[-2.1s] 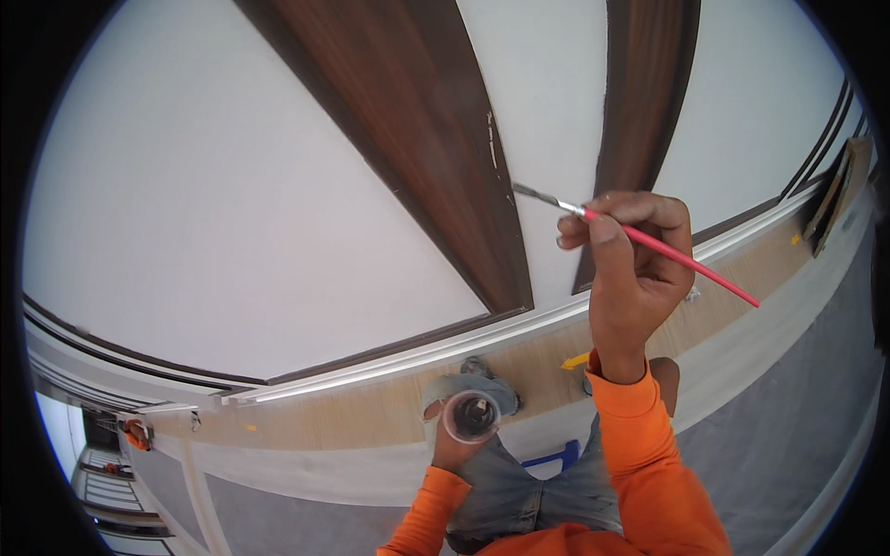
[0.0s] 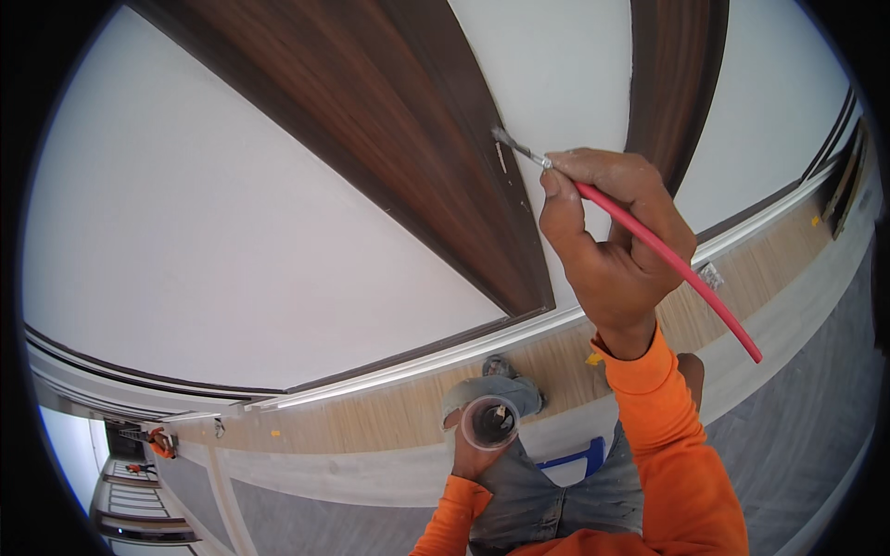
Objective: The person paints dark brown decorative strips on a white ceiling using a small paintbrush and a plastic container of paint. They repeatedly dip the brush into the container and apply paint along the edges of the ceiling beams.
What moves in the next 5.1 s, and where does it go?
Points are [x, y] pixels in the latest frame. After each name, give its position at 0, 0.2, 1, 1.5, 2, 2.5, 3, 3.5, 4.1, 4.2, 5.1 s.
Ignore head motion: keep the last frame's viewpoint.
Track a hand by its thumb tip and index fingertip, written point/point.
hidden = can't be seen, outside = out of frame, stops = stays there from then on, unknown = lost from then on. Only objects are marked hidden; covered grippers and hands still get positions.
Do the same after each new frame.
small red-handled paintbrush: [638, 229] [635, 238] [643, 221] [630, 242] [629, 249] [622, 258] [622, 250] [628, 259] [619, 254] [623, 260] [619, 268]
right hand: [557, 180]/[566, 163] [553, 188]/[562, 174] [558, 163]/[565, 147] [549, 191]/[560, 181] [560, 205]/[566, 193] [554, 215]/[559, 201] [554, 198]/[560, 185] [560, 211]/[562, 193] [552, 209]/[557, 198] [556, 215]/[558, 202] [557, 223]/[561, 210]

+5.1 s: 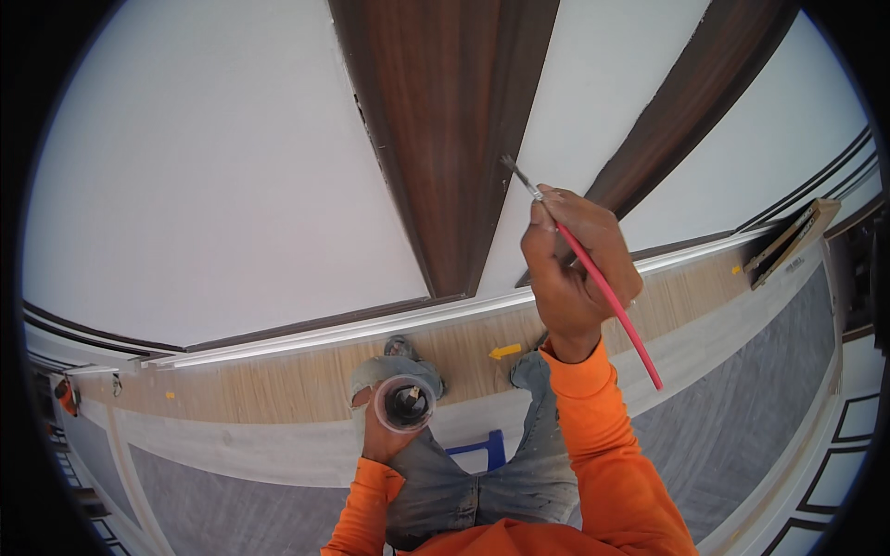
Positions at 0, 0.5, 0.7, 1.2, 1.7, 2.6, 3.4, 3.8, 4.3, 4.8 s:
small red-handled paintbrush: [588, 264] [593, 265] [586, 268] [586, 263] [587, 263] [620, 233] [568, 429] [522, 467] [503, 474] [530, 464]
clear plastic paint cup: [405, 403] [404, 403] [405, 404] [405, 402] [405, 402] [406, 401] [445, 420] [467, 448] [474, 467] [477, 458]
left hand: [429, 418]/[404, 382] [430, 417]/[405, 381] [430, 418]/[407, 383] [430, 418]/[403, 381] [430, 418]/[402, 381] [431, 416]/[407, 383] [465, 439]/[437, 390] [473, 460]/[459, 415] [475, 474]/[463, 435] [481, 469]/[467, 424]
right hand: [533, 210]/[548, 198] [540, 207]/[556, 199] [534, 211]/[543, 201] [534, 209]/[543, 199] [533, 207]/[545, 194] [555, 158]/[573, 148] [518, 430]/[514, 424] [489, 471]/[489, 459] [480, 482]/[481, 471] [497, 480]/[505, 472]

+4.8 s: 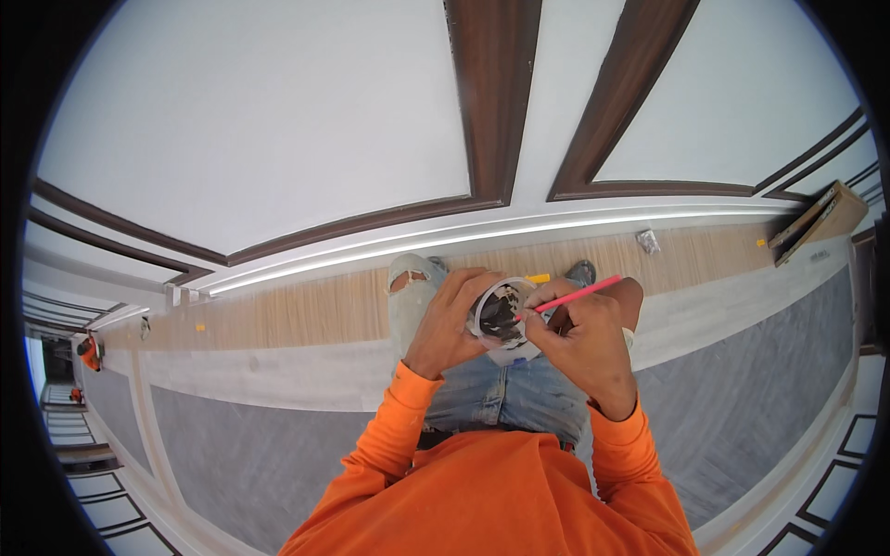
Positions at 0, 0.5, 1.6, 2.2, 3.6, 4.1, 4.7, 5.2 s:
small red-handled paintbrush: [556, 302] [610, 185] [601, 127] [603, 130] [580, 161] [579, 166] [576, 173] [578, 222]
clear plastic paint cup: [506, 316] [450, 277] [437, 280] [436, 281] [436, 278] [435, 280] [434, 279] [441, 267]
left hand: [509, 332]/[500, 275] [474, 299]/[445, 251] [457, 300]/[432, 256] [457, 301]/[433, 256] [459, 296]/[435, 258] [454, 300]/[431, 256] [455, 297]/[431, 254] [461, 288]/[432, 247]
right hand: [525, 317]/[533, 310] [613, 183]/[610, 179] [560, 107]/[572, 97] [564, 110]/[576, 101] [547, 139]/[554, 129] [545, 143]/[553, 132] [546, 153]/[553, 142] [561, 214]/[556, 218]

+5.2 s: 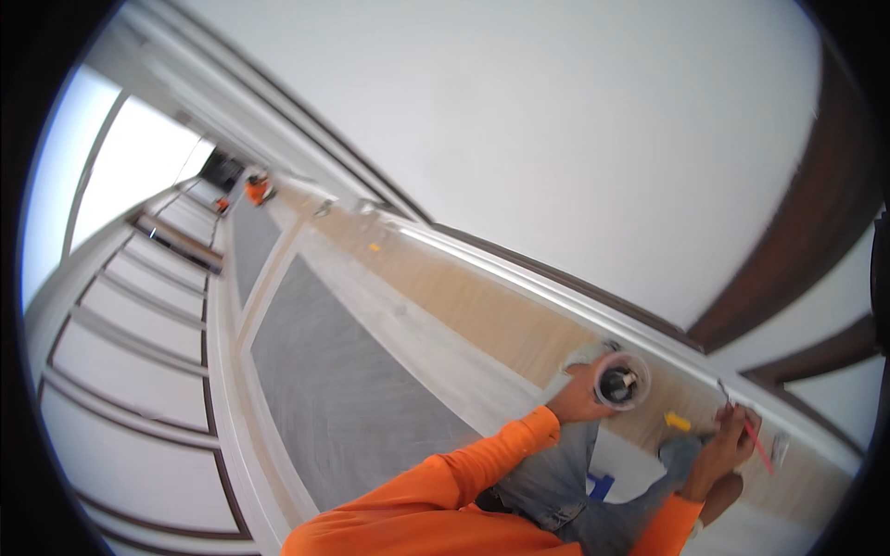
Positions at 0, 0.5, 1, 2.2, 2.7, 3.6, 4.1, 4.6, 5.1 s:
small red-handled paintbrush: [747, 427] [689, 419] [587, 467] [486, 482] [483, 485] [590, 441] [679, 376] [666, 418] [708, 417]
clear plastic paint cup: [620, 381] [573, 405] [492, 440] [476, 468] [474, 470] [524, 429] [614, 365] [629, 401] [626, 373]
left hand: [622, 411]/[626, 357] [583, 434]/[569, 379] [503, 475]/[484, 410] [490, 478]/[456, 428] [483, 487]/[458, 428] [524, 456]/[518, 392] [610, 390]/[617, 331] [613, 418]/[637, 374] [628, 401]/[642, 352]
right hand: [742, 409]/[736, 408] [671, 412]/[675, 407] [573, 460]/[576, 456] [461, 480]/[465, 473] [460, 481]/[462, 471] [562, 438]/[565, 438] [672, 373]/[672, 371] [646, 414]/[651, 408] [717, 423]/[712, 415]

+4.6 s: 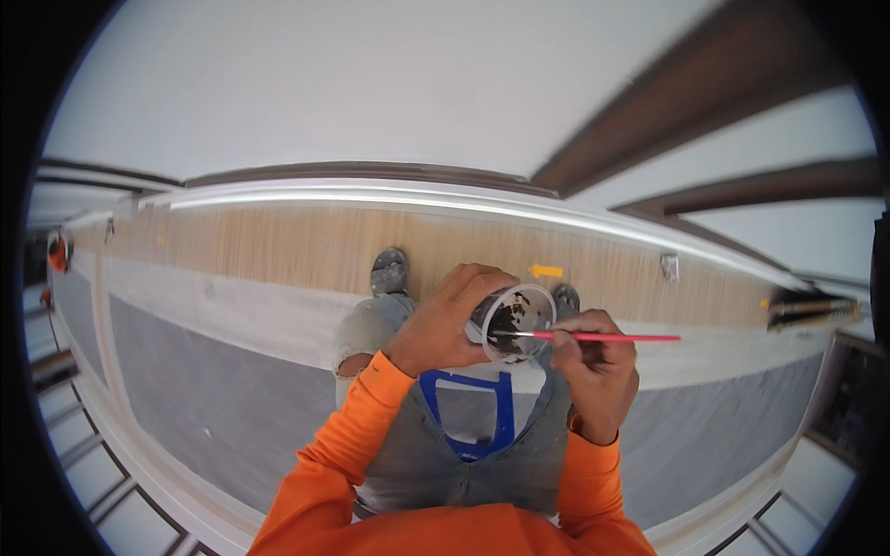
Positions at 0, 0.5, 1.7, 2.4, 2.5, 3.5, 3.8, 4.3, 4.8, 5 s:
small red-handled paintbrush: [587, 336] [633, 304] [559, 252] [561, 250] [561, 250] [561, 249] [559, 247] [558, 247] [587, 280] [604, 286]
clear plastic paint cup: [516, 324] [490, 280] [487, 255] [490, 257] [490, 258] [488, 257] [490, 258] [490, 258] [488, 243] [501, 243]
left hand: [505, 353]/[512, 283] [508, 312]/[500, 244] [517, 287]/[476, 205] [523, 288]/[476, 206] [523, 289]/[475, 206] [523, 298]/[481, 208] [525, 291]/[475, 205] [522, 293]/[478, 206] [512, 279]/[484, 206] [523, 278]/[500, 211]
right hand: [554, 339]/[558, 329] [648, 308]/[636, 299] [547, 217]/[554, 221] [548, 212]/[556, 216] [549, 211]/[556, 216] [549, 212]/[555, 215] [547, 209]/[553, 214] [546, 211]/[552, 215] [583, 266]/[583, 265] [600, 276]/[600, 275]

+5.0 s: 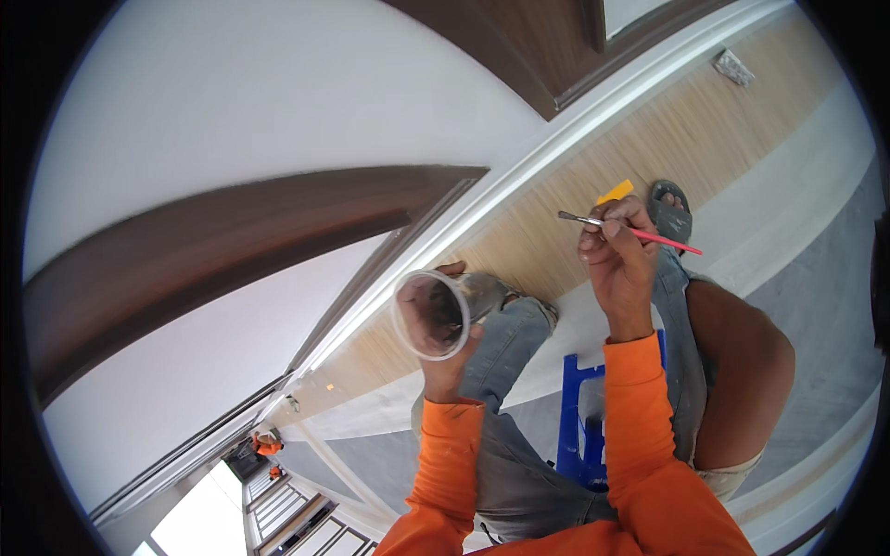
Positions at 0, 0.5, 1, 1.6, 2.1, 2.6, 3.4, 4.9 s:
small red-handled paintbrush: [626, 231] [690, 219] [691, 206] hidden hidden hidden hidden hidden
clear plastic paint cup: [437, 311] [506, 268] [391, 388] [432, 360] [436, 357] [436, 353] [437, 346] [437, 342]
left hand: [487, 328]/[422, 269] [542, 296]/[493, 242] [424, 382]/[376, 365] [467, 360]/[417, 341] [469, 355]/[423, 332] [467, 354]/[422, 331] [470, 348]/[423, 323] [468, 345]/[425, 320]
right hand: [610, 223]/[611, 219] [670, 215]/[668, 216] [672, 199]/[668, 192] unknown

